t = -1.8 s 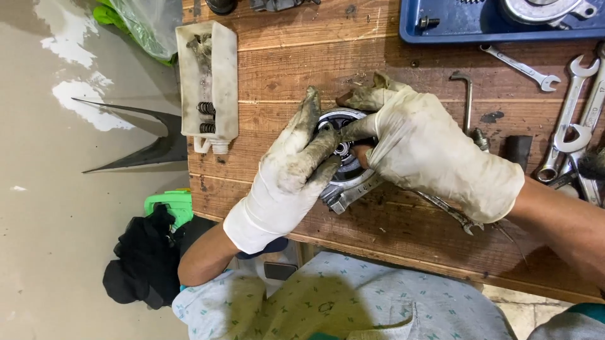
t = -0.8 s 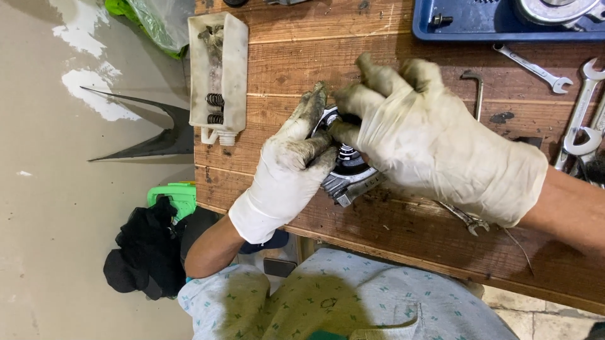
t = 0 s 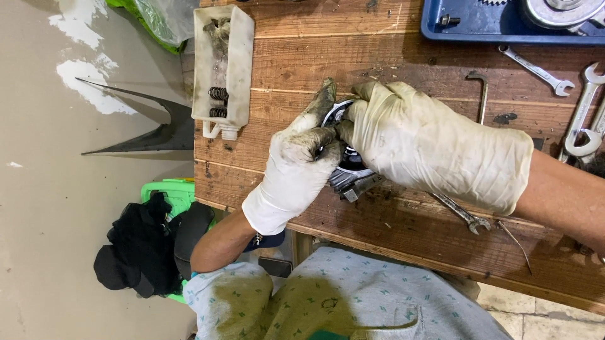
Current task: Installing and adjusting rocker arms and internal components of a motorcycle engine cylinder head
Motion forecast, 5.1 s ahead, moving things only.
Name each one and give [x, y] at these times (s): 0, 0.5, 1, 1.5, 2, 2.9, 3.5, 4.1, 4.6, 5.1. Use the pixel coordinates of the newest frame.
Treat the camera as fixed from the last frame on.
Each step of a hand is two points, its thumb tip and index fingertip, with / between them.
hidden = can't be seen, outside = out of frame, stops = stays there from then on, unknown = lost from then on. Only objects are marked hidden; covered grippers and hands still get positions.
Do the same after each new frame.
finned metal cylinder head: [353, 151] [352, 151] [352, 150] [352, 149] [357, 149] [361, 140] [365, 146] stops
left hand: [335, 139]/[338, 140] [339, 140]/[337, 144] [337, 139]/[334, 152] [340, 143]/[344, 138] [344, 169]/[352, 138] [345, 160]/[344, 127] [338, 144]/[337, 93] [320, 130]/[334, 101] [324, 132]/[336, 96] [326, 130]/[338, 94]
right hand: [363, 132]/[365, 134] [354, 133]/[347, 129] [361, 139]/[343, 127] [373, 133]/[363, 133] [401, 154]/[366, 135] [403, 146]/[385, 126] [459, 230]/[449, 202] [424, 238]/[415, 214] [396, 237]/[390, 219] [383, 235]/[377, 218]

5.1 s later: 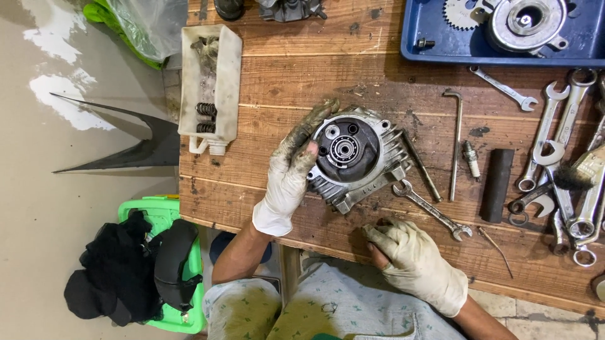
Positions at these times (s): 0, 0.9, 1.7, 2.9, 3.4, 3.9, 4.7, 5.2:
small black curved plate: hidden hidden hidden hidden hidden [446, 35] [346, 137] [349, 139]
left hand: [318, 145]/[328, 111] [310, 144]/[328, 115] [313, 144]/[329, 114] [318, 157]/[328, 122] [318, 144]/[328, 113] [316, 150]/[328, 111] [337, 148]/[336, 151] [340, 139]/[341, 140]

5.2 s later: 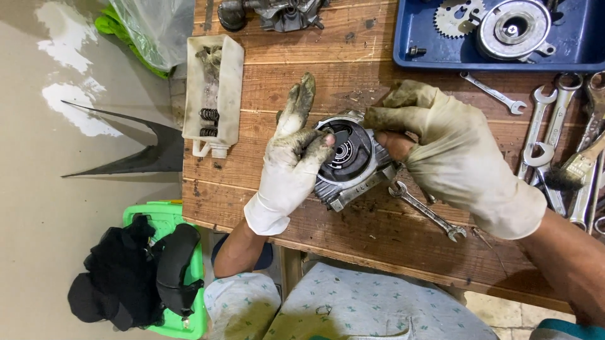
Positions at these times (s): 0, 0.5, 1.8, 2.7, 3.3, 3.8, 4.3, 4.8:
finned metal cylinder head: [350, 161] [350, 161] [336, 166] [340, 164] [343, 163] [345, 159] [354, 157] [354, 157]
left hand: [331, 138]/[333, 139] [333, 135]/[337, 110] [325, 136]/[334, 130] [328, 134]/[331, 103] [327, 147]/[335, 109] [327, 141]/[325, 107] [335, 142]/[340, 126] [337, 142]/[341, 127]
right hand: [384, 138]/[364, 121] [361, 147]/[343, 132] [350, 150]/[328, 116] [338, 143]/[333, 128] [358, 130]/[359, 102] [388, 139]/[360, 124] [398, 138]/[378, 132] [461, 169]/[440, 158]

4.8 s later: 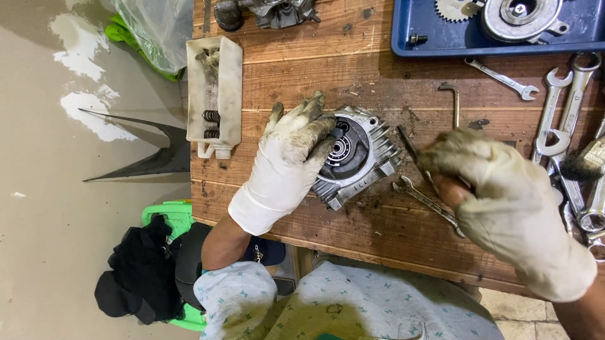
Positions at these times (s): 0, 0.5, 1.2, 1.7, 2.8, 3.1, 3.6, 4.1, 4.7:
small black curved plate: [337, 132] [338, 129] [338, 132] [338, 130] hidden hidden hidden [416, 12] [416, 12]
left hand: [330, 139]/[333, 124] [333, 138]/[333, 121] [334, 141]/[334, 123] [332, 139]/[332, 124] [346, 81]/[353, 68] [424, 4]/outside outside [354, 101]/[362, 83] [317, 145]/[326, 108]
right hand: [457, 163]/[434, 151] [443, 279]/[442, 255] [454, 270]/[455, 252] [448, 254]/[454, 240] [436, 253]/[439, 237] [442, 255]/[447, 241] [453, 251]/[453, 240] [449, 251]/[451, 239] [450, 244]/[453, 234]

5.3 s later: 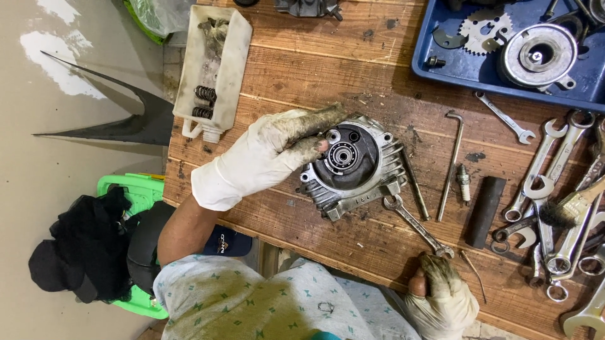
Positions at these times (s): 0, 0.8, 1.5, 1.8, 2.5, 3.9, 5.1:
left hand: [325, 147]/[341, 117] [326, 154]/[339, 112] [348, 209]/[345, 142] [347, 212]/[342, 145] [348, 213]/[337, 147] [346, 214]/[336, 151] [345, 218]/[347, 146]

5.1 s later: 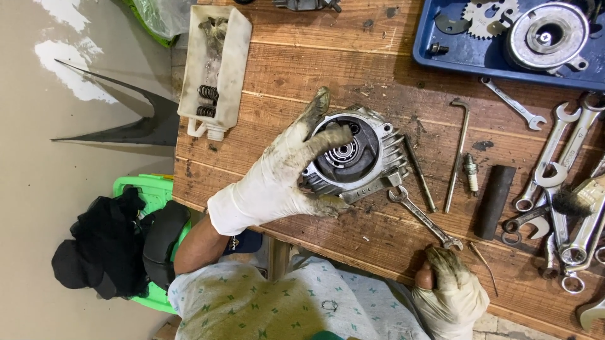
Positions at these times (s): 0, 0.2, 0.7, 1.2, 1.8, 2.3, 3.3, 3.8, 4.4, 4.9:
finned metal cylinder head: [354, 157] [353, 157] [353, 156] [353, 157] [354, 157] [354, 156] [319, 128] [312, 124] [313, 121] [310, 126]
left hand: [345, 211]/[345, 138] [345, 215]/[337, 142] [345, 209]/[344, 132] [344, 210]/[342, 141] [344, 207]/[345, 133] [342, 206]/[336, 142] [306, 159]/[303, 98] [293, 147]/[286, 112] [283, 151]/[294, 92] [278, 168]/[274, 110]

